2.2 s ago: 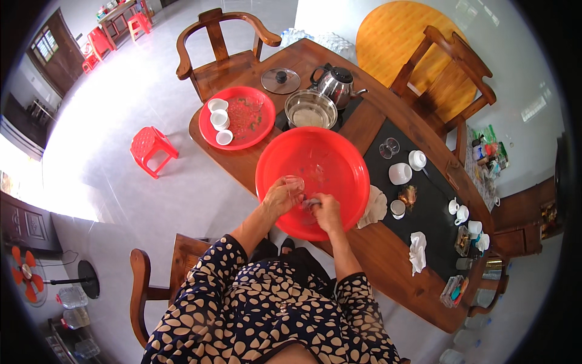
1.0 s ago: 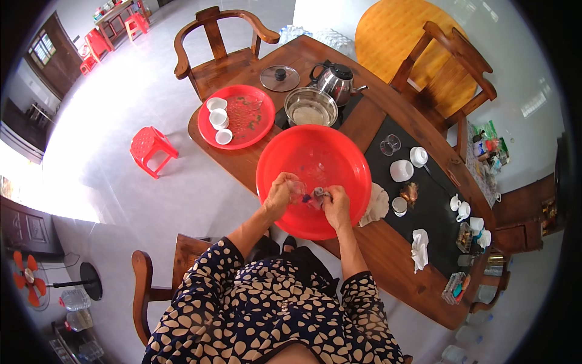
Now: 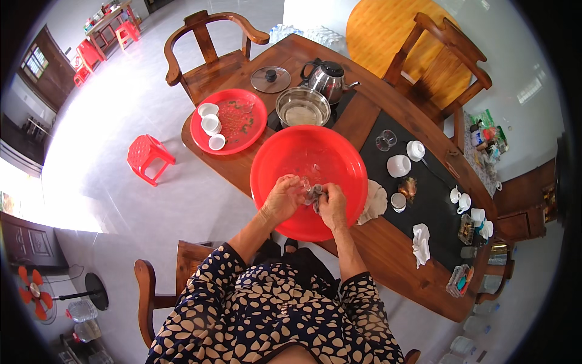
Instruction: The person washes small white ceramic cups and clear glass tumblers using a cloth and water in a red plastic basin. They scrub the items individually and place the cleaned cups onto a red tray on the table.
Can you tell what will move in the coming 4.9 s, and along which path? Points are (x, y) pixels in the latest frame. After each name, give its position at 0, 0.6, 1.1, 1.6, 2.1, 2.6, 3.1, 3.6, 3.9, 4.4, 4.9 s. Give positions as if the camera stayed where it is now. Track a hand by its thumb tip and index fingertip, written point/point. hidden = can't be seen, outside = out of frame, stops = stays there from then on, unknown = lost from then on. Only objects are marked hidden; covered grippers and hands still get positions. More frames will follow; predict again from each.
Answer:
grey wash cloth: (316, 194) (298, 195) (317, 179) (304, 195) (310, 205) (317, 214) stops
clear glass tumbler: (302, 190) (297, 192) (309, 191) (302, 184) (308, 187) (252, 131) (248, 122) (250, 131) stops
left hand: (292, 175)/(296, 174) (300, 179)/(308, 175) (296, 173)/(310, 174) (290, 170)/(300, 166) (303, 185)/(305, 173) (266, 139)/(253, 117) (259, 138)/(244, 117) (254, 163)/(248, 140) (246, 165)/(244, 146) (313, 197)/(325, 186) (319, 198)/(329, 183)
right hand: (321, 195)/(321, 187) (307, 201)/(304, 189) (327, 181)/(326, 170) (319, 206)/(313, 198) (306, 198)/(313, 176) (302, 175)/(303, 154) (312, 182)/(308, 169) (339, 193)/(338, 184) (340, 202)/(342, 192) (318, 228)/(318, 212) (327, 213)/(328, 208)

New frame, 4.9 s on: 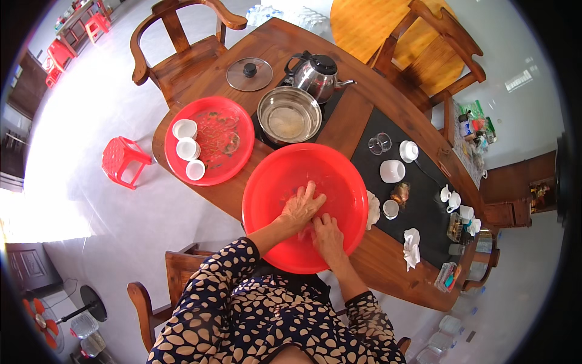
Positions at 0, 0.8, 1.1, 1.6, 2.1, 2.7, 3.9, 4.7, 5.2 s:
grey wash cloth: (309, 229) (307, 209) (312, 200) (309, 202) (306, 220) (310, 193) (292, 216) (303, 224) (302, 211)
clear glass tumbler: hidden (302, 208) (305, 206) (297, 216) (289, 205) (295, 216) (288, 209) (290, 209) (295, 211)
left hand: (309, 211)/(319, 194) (311, 221)/(304, 215) (310, 224)/(301, 220) (305, 228)/(290, 227) (279, 199)/(288, 197) (287, 206)/(291, 207) (284, 199)/(300, 198) (276, 189)/(288, 195) (287, 200)/(298, 202)
right hand: (319, 226)/(319, 221) (309, 214)/(315, 206) (314, 206)/(315, 199) (310, 204)/(310, 196) (302, 227)/(303, 210) (315, 201)/(314, 186) (302, 222)/(298, 206) (304, 225)/(304, 212) (307, 218)/(304, 207)

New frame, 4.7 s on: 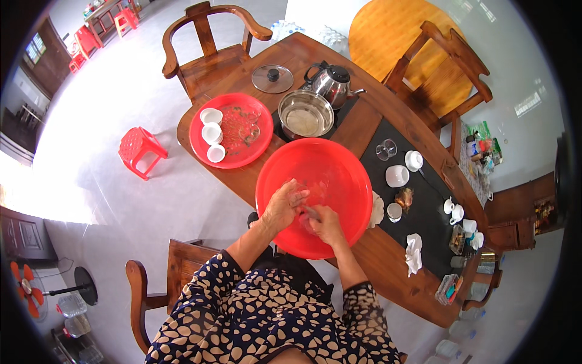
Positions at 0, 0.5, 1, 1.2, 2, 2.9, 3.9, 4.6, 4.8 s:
grey wash cloth: (310, 217) (310, 199) (309, 196) (307, 207) (308, 213) (320, 185) hidden (318, 229) (318, 229)
clear glass tumbler: (299, 197) (304, 199) (302, 194) (300, 198) (294, 195) (304, 199) (304, 209) (314, 196) (312, 195)
left hand: (288, 177)/(299, 185) (298, 187)/(308, 191) (303, 188)/(304, 187) (302, 192)/(301, 190) (286, 185)/(290, 180) (309, 199)/(310, 190) (305, 217)/(303, 203) (317, 206)/(315, 182) (314, 202)/(314, 180)
right hand: (311, 217)/(311, 205) (315, 207)/(313, 194) (311, 200)/(310, 188) (306, 203)/(301, 195) (313, 220)/(312, 208) (323, 186)/(322, 185) (321, 201)/(323, 188) (324, 189)/(315, 190) (326, 189)/(316, 184)

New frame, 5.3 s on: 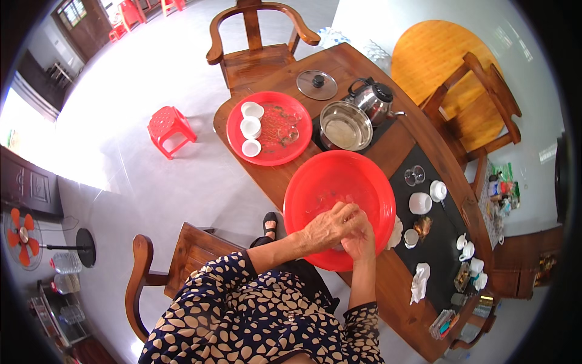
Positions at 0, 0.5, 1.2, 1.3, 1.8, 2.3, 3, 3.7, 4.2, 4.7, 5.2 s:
grey wash cloth: (338, 246) (338, 246) (338, 246) (338, 246) (337, 230) (346, 225) (354, 206) (353, 202) (336, 228) (332, 213) (350, 204)
clear glass tumbler: (353, 225) (339, 206) (291, 135) stops
clear glass tumbler: hidden hidden hidden hidden hidden (330, 215) (341, 213) (337, 201) (330, 197) (328, 207) (337, 206)
left hand: (348, 232)/(363, 217) (341, 218)/(343, 186) (296, 143)/(286, 123) (294, 143)/(282, 123) (314, 215)/(315, 204) (329, 214)/(334, 215) (340, 221)/(343, 222) (334, 207)/(337, 208) (320, 193)/(327, 195) (324, 200)/(334, 201) (324, 196)/(328, 202)
right hand: (362, 216)/(352, 208) (357, 212)/(349, 212) (355, 223)/(353, 220) (354, 223)/(352, 220) (329, 246)/(330, 232) (345, 231)/(347, 218) (359, 204)/(356, 195) (361, 205)/(356, 193) (336, 233)/(342, 220) (334, 221)/(336, 207) (351, 205)/(351, 198)

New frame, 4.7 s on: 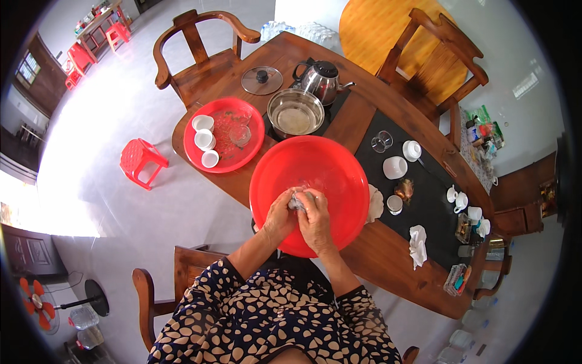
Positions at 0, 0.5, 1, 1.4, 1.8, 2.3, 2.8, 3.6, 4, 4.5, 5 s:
grey wash cloth: (299, 200) (318, 187) (301, 209) (316, 193) (313, 198) (304, 214) (309, 211) (307, 192) (318, 197) (311, 230) (311, 230)
clear glass tumbler: (296, 196) (302, 192) (293, 194) (302, 198) (301, 202) (297, 205) (297, 201) (297, 202) (306, 197) (308, 200) (303, 208)
left hand: (290, 190)/(301, 188) (288, 186)/(292, 191) (288, 187)/(293, 186) (299, 193)/(297, 189) (295, 188)/(306, 193) (298, 190)/(297, 196) (298, 194)/(295, 191) (297, 192)/(298, 190) (309, 200)/(308, 189) (309, 211)/(305, 188) (311, 217)/(305, 189)
right hand: (304, 208)/(301, 193) (319, 188)/(317, 181) (304, 211)/(299, 200) (314, 195)/(312, 188) (311, 203)/(312, 190) (307, 214)/(304, 206) (309, 207)/(307, 205) (308, 194)/(309, 189) (320, 195)/(319, 195) (321, 214)/(321, 204) (317, 205)/(313, 203)

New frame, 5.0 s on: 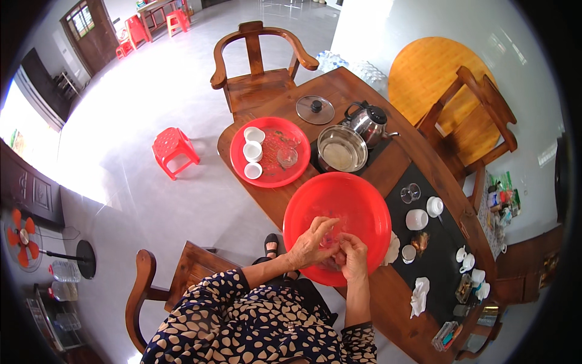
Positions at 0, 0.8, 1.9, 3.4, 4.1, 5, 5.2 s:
grey wash cloth: (331, 264) (331, 264) (331, 264) (332, 229) (336, 245) (345, 215) (349, 236)
clear glass tumbler: (331, 238) (279, 176) (277, 171) stops
clear glass tumbler: hidden hidden (338, 228) (325, 229) (323, 220) (336, 229) (333, 223)
left hand: (336, 247)/(337, 221) (283, 180)/(272, 166) (333, 223)/(336, 221) (324, 213)/(321, 224) (320, 212)/(328, 219) (338, 224)/(343, 228) (336, 221)/(339, 220)
right hand: (342, 238)/(339, 236) (340, 217)/(338, 213) (331, 235)/(340, 216) (330, 236)/(326, 230) (340, 250)/(342, 237) (352, 218)/(348, 212) (351, 236)/(352, 231)

